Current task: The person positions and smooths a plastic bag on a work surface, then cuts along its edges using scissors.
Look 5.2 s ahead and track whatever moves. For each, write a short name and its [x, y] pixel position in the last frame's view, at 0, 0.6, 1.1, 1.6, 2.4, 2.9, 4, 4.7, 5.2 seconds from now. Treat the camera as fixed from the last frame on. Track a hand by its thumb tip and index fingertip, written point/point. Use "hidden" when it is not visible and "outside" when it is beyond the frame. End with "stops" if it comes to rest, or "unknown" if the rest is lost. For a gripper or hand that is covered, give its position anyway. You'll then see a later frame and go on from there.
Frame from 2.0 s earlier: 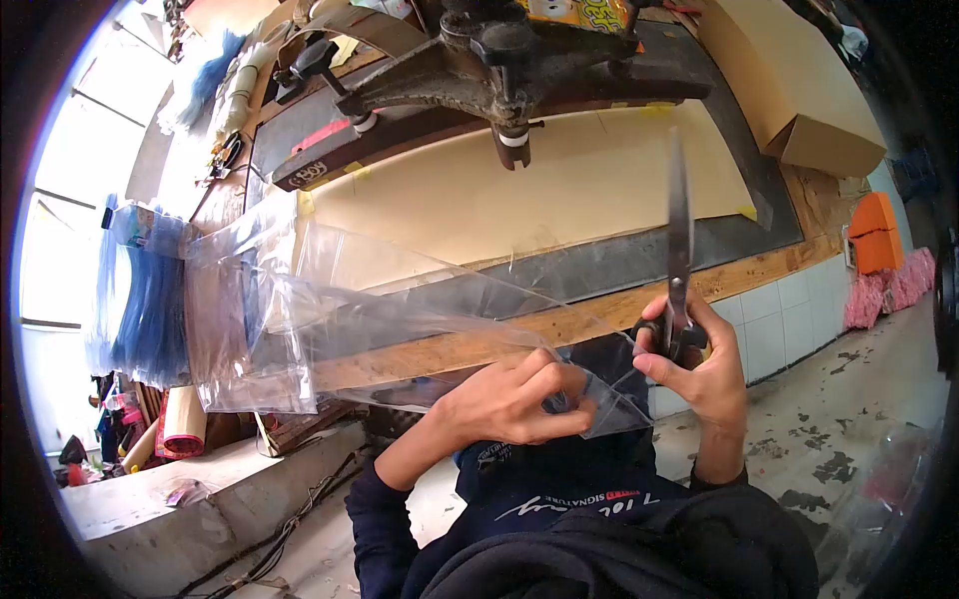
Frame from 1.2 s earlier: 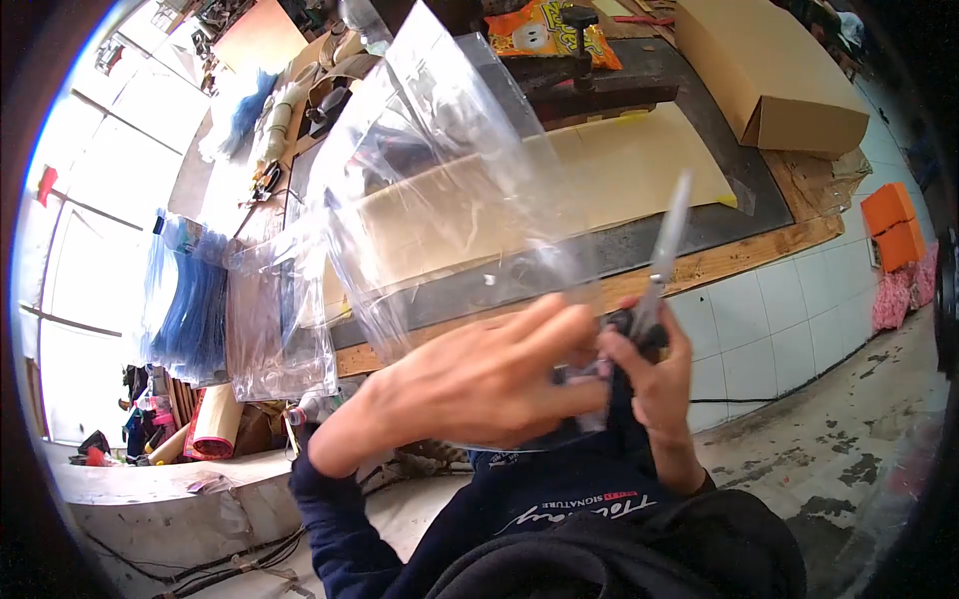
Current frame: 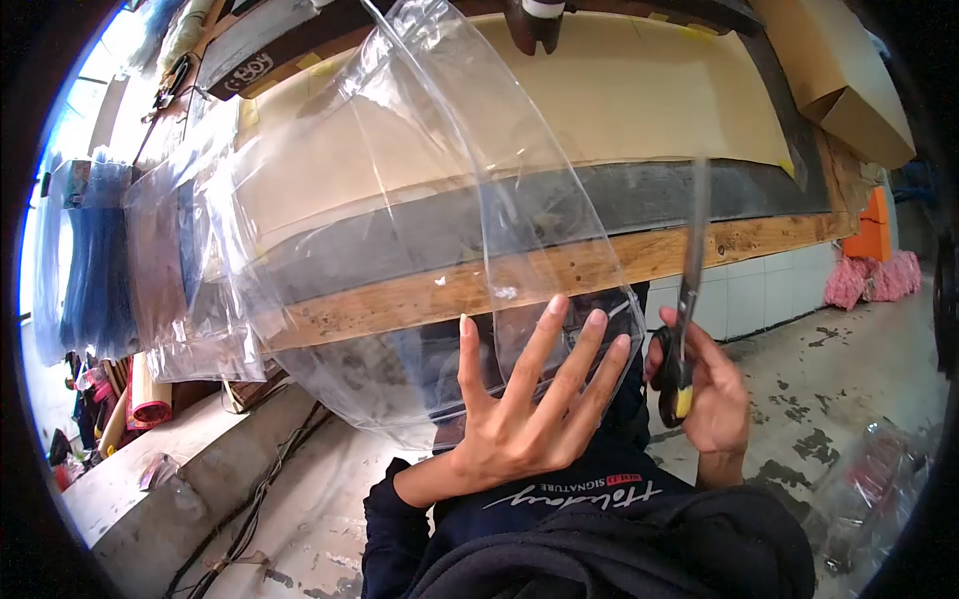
large scissors with black and yellow handles: [686, 307] [663, 371] [657, 371] [656, 372] [654, 369] [650, 354] [655, 346] stops
right hand: [682, 392]/[669, 300] [640, 442]/[641, 386] [635, 439]/[641, 378] [631, 444]/[639, 377] [633, 442]/[638, 376] [625, 443]/[636, 371] [631, 436]/[649, 376] [625, 436]/[645, 373] [622, 432]/[645, 375]

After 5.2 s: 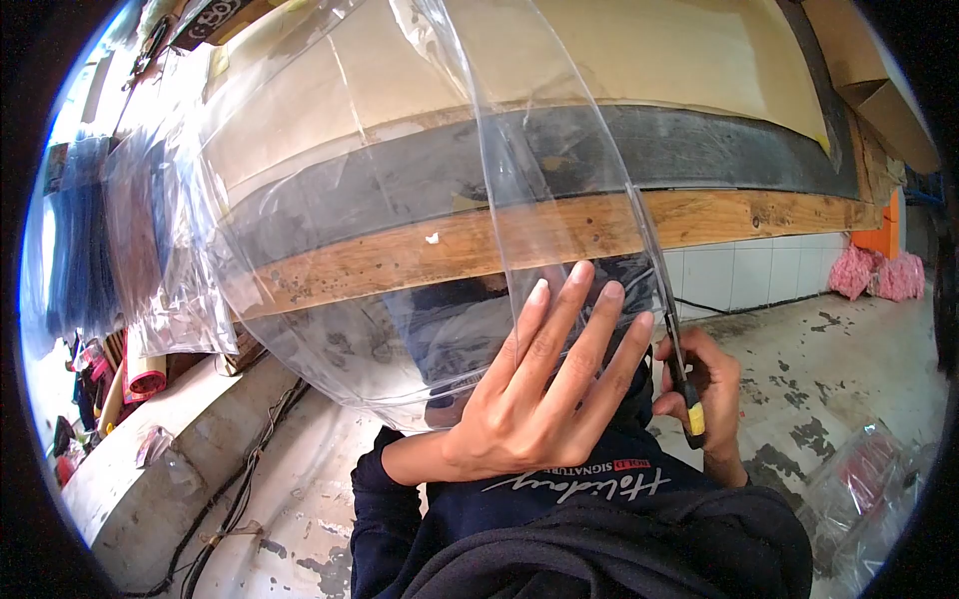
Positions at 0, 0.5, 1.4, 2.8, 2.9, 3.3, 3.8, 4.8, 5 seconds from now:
large scissors with black and yellow handles: [671, 322] [672, 321] [703, 339] [665, 296] [665, 295] [666, 294] [668, 298] [720, 253] [756, 151]
left hand: [589, 364]/[637, 321] [592, 358]/[640, 319] [580, 372]/[638, 322] [609, 410]/[646, 360] [608, 408]/[647, 360] unknown
right hand: [630, 417]/[658, 352] [629, 411]/[658, 352] [677, 434]/[681, 371] [638, 367]/[652, 331] [639, 366]/[651, 331] [639, 364]/[653, 336] [638, 368]/[652, 337] [695, 333]/[721, 272] [772, 243]/[800, 186]

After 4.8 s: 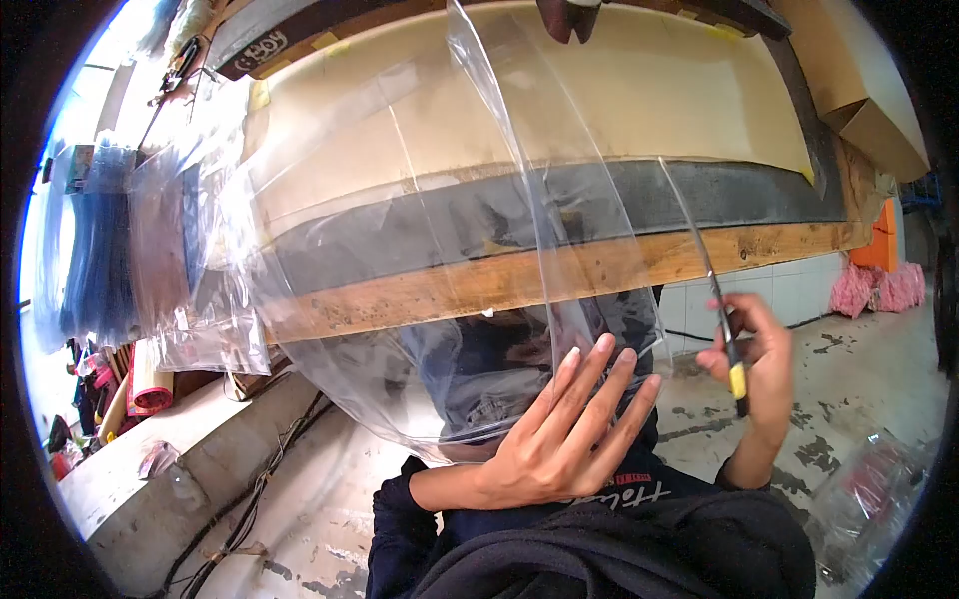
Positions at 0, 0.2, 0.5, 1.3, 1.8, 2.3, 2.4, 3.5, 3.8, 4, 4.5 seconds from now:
clear plastic bag: [457, 262] [451, 257] [454, 257] [472, 267] [479, 275] [495, 285] [494, 282] [485, 276] stops
large scissors with black and yellow handles: [715, 285] [745, 188] [745, 144] stops
left hand: [611, 425]/[648, 379] [607, 423]/[649, 376] [613, 430]/[654, 384] [623, 449]/[654, 408] [647, 480]/[709, 455] [646, 476]/[698, 447] [648, 475]/[697, 446] [636, 240]/[627, 217] [648, 270]/[649, 236] [655, 276]/[649, 250] [653, 261]/[646, 240]
right hand: [692, 357]/[715, 301] [760, 272]/[783, 217] [719, 198]/[737, 160] [660, 203]/[635, 190] [672, 257]/[647, 232] [684, 346]/[698, 297] [670, 367]/[693, 327] [662, 302]/[671, 288] [667, 289]/[663, 285] [746, 241]/[753, 220] [775, 206]/[784, 161]

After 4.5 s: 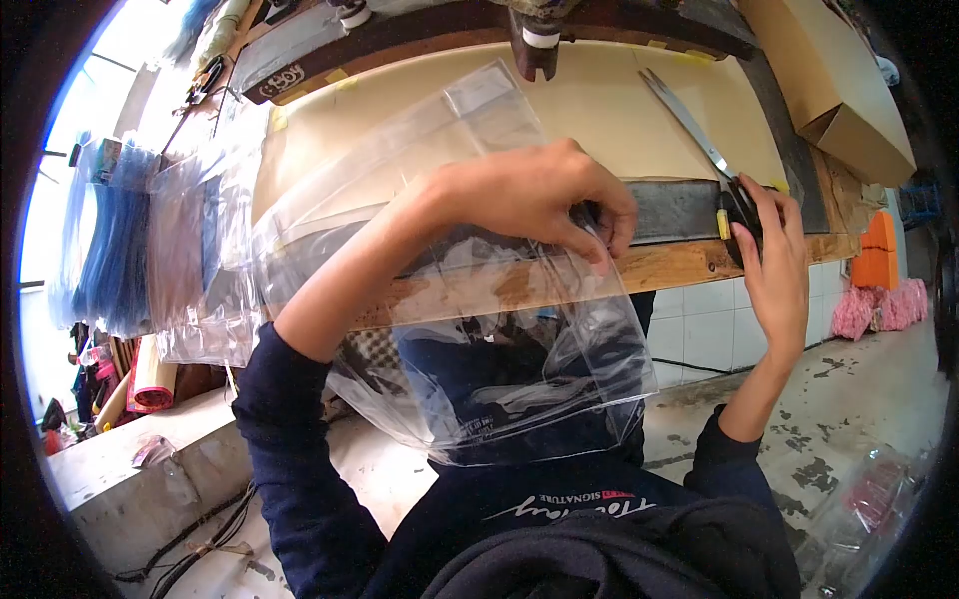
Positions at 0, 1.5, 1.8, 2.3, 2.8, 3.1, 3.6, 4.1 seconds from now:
clear plastic bag: [465, 282] [460, 258] [459, 254] [463, 251] [466, 247] stops
large scissors with black and yellow handles: [721, 165] [668, 372] [665, 367] [664, 358] [657, 345] [654, 347] [665, 350] [667, 343]
left hand: [613, 271]/[609, 253] [623, 246]/[617, 228] stops
right hand: [745, 220]/[752, 176] [647, 397]/[673, 377] [638, 392]/[664, 372] [638, 382]/[664, 361] [633, 366]/[660, 346] [627, 370]/[655, 348] [642, 376]/[669, 353] [645, 375]/[672, 345]

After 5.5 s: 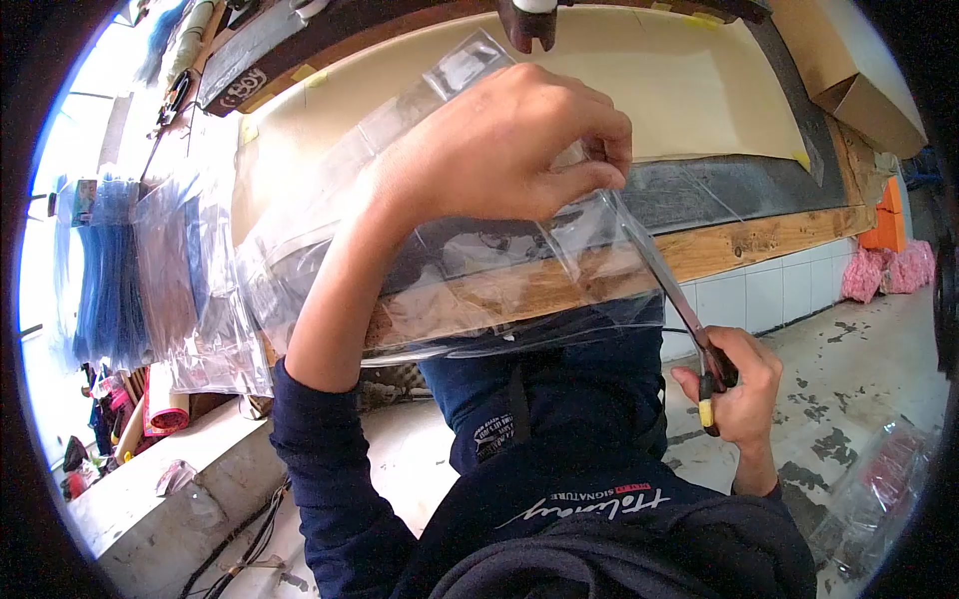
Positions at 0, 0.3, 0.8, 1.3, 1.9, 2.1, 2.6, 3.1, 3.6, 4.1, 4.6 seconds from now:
large scissors with black and yellow handles: [697, 329] [691, 313] [690, 313] [688, 305] [684, 293] [688, 292] [684, 283] [681, 282] [692, 281] [775, 157] [771, 144]
left hand: [605, 178]/[598, 157] [608, 177]/[601, 161] [609, 177]/[604, 162] [595, 153]/[592, 145] [592, 144]/[602, 131] [573, 141]/[607, 118] [567, 138]/[620, 85] [558, 136]/[616, 33] [559, 135]/[606, 53] [592, 148]/[585, 132] [593, 78]/[578, 57]
right hand: [671, 373]/[699, 339] [665, 350]/[695, 321] [665, 346]/[698, 321] [664, 342]/[694, 315] [663, 319]/[696, 294] [667, 317]/[700, 292] [664, 310]/[693, 283] [667, 304]/[696, 278] [671, 303]/[707, 276] [785, 212]/[793, 144] [727, 234]/[717, 193]

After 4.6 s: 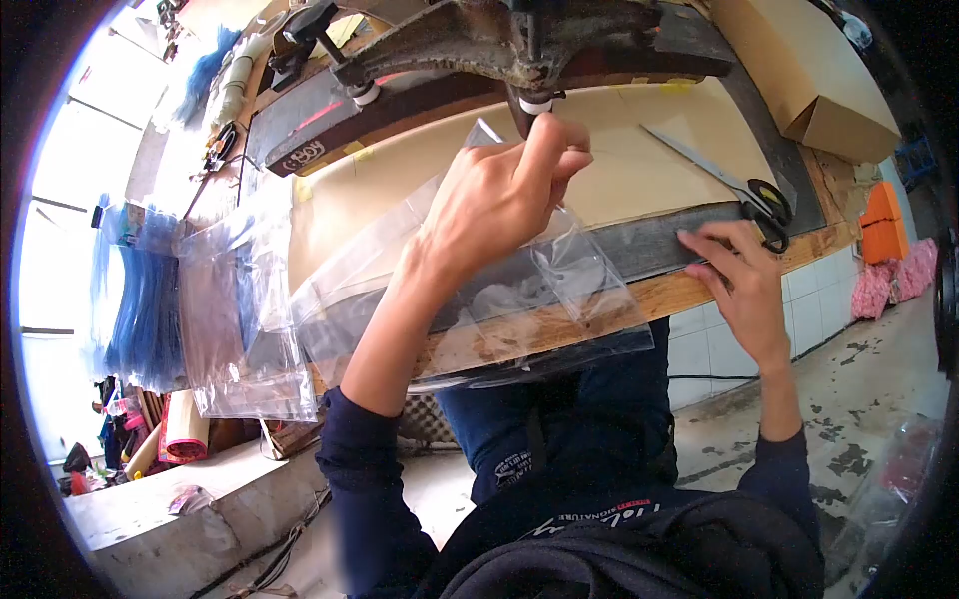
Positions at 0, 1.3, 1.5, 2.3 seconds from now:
clear plastic bag: [477, 288] [477, 290] [473, 295] [453, 386]
left hand: [579, 163]/[567, 148] [528, 171]/[512, 162] [141, 282]/[219, 210] [390, 484]/[314, 450]
right hand: [704, 271]/[690, 238] [621, 355]/[621, 331] [649, 341]/[639, 341] [629, 390]/[620, 322]

